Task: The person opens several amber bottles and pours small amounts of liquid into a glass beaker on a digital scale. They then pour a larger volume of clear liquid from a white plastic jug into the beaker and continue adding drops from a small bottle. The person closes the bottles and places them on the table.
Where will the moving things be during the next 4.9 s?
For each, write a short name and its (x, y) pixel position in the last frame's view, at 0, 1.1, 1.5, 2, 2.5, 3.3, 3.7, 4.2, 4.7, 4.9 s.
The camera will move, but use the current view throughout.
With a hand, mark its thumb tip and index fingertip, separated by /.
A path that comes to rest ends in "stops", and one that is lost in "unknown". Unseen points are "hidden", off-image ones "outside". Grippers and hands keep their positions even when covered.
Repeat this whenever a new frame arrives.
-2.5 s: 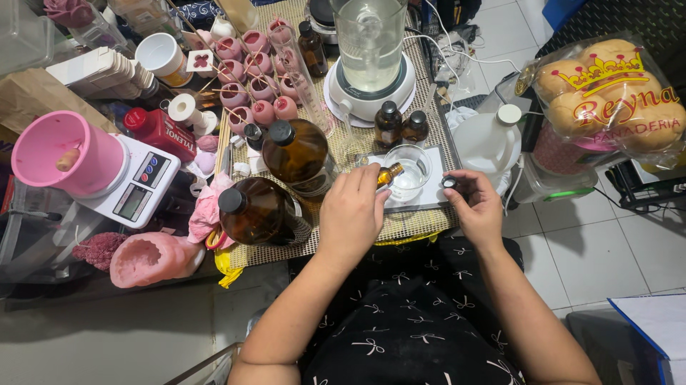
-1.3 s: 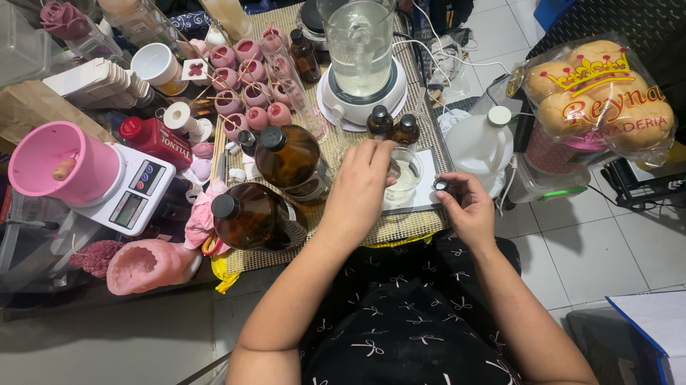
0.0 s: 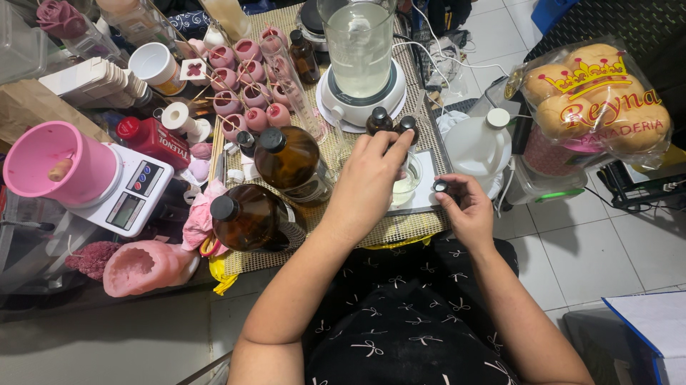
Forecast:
small amber bottle with white label: hidden hidden hidden hidden hidden hidden (386, 178) (383, 189) (383, 216) (378, 235)
small black bottle cap: (441, 186) (441, 186) (440, 188) (441, 186) (440, 185) (440, 187) (446, 186) (412, 167) (401, 202) (395, 227)
left hand: (397, 172)/(409, 132) (399, 170)/(412, 128) (396, 173)/(410, 129) (392, 176)/(406, 134) (397, 175)/(409, 134) (400, 177)/(412, 136) (394, 187)/(378, 169) (380, 202)/(368, 187) (376, 222)/(377, 212) (374, 238)/(376, 227)
right hand: (437, 194)/(442, 177) (437, 195)/(442, 178) (437, 196)/(442, 179) (438, 195)/(443, 178) (437, 196)/(442, 179) (438, 195)/(443, 179) (443, 194)/(454, 177) (416, 178)/(415, 157) (410, 217)/(402, 184) (407, 236)/(399, 215)

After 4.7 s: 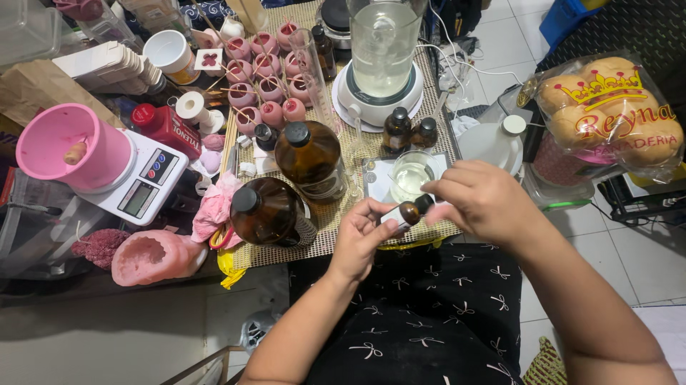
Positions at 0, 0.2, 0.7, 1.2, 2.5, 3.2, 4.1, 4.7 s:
small amber bottle with white label: (403, 216) (396, 234) (386, 248) (350, 224) (327, 217) stops
small black bottle cap: (424, 202) (417, 227) (409, 241) hidden (325, 213) stops
left hand: (393, 222)/(393, 212) (389, 237)/(391, 227) (394, 262)/(381, 241) (376, 259)/(358, 245) (379, 255)/(378, 242) (380, 255)/(381, 242) (377, 255)/(377, 244) (400, 244)/(375, 207)
right hand: (429, 218)/(424, 185) (426, 237)/(419, 216) (409, 249)/(416, 234) (375, 234)/(360, 210) (427, 139)/(422, 125) (430, 139)/(429, 124) (404, 128)/(397, 106) (427, 125)/(411, 106)

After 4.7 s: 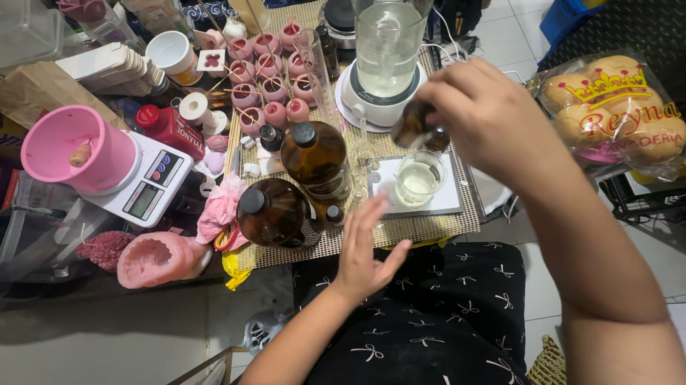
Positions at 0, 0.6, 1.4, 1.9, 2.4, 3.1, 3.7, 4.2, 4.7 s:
medium amber glass bottle: (412, 125) (408, 272) (405, 275) (403, 262) (417, 245) (448, 235) (458, 237) (461, 233) (457, 220)
small clear graduated cylinder: hidden hidden hidden (360, 185) (360, 185) (360, 185) (361, 189) (384, 200) (390, 191)
left hand: (409, 240)/(385, 203) (437, 286)/(430, 260) (427, 295)/(426, 269) (423, 278)/(415, 254) (434, 257)/(408, 221) (433, 267)/(385, 207) (414, 211)/(364, 178) (423, 235)/(390, 192) (405, 223)/(388, 205)
right hand: (439, 119)/(424, 100) (408, 262)/(431, 254) (446, 290)/(417, 269) (456, 191)/(461, 174) (411, 267)/(428, 219) (428, 251)/(444, 213) (441, 254)/(454, 217) (443, 249)/(457, 214) (438, 237)/(453, 200)

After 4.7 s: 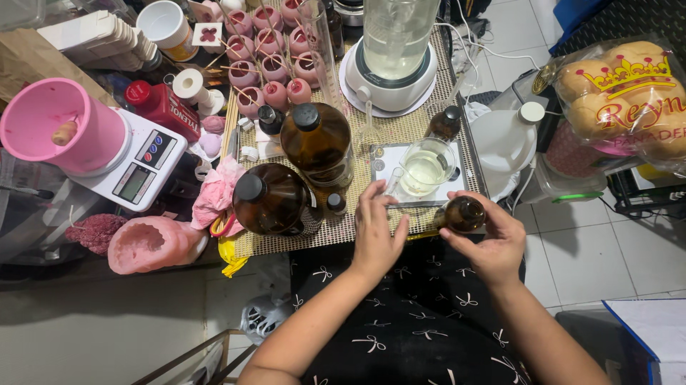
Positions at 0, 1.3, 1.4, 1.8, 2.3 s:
medium amber glass bottle: (463, 215) (438, 197) stops
left hand: (408, 216)/(391, 197) (393, 200)/(388, 187) stops
right hand: (443, 232)/(459, 194) (422, 211)/(447, 177) (422, 210)/(447, 175) (423, 207)/(446, 174) (428, 206)/(443, 171)

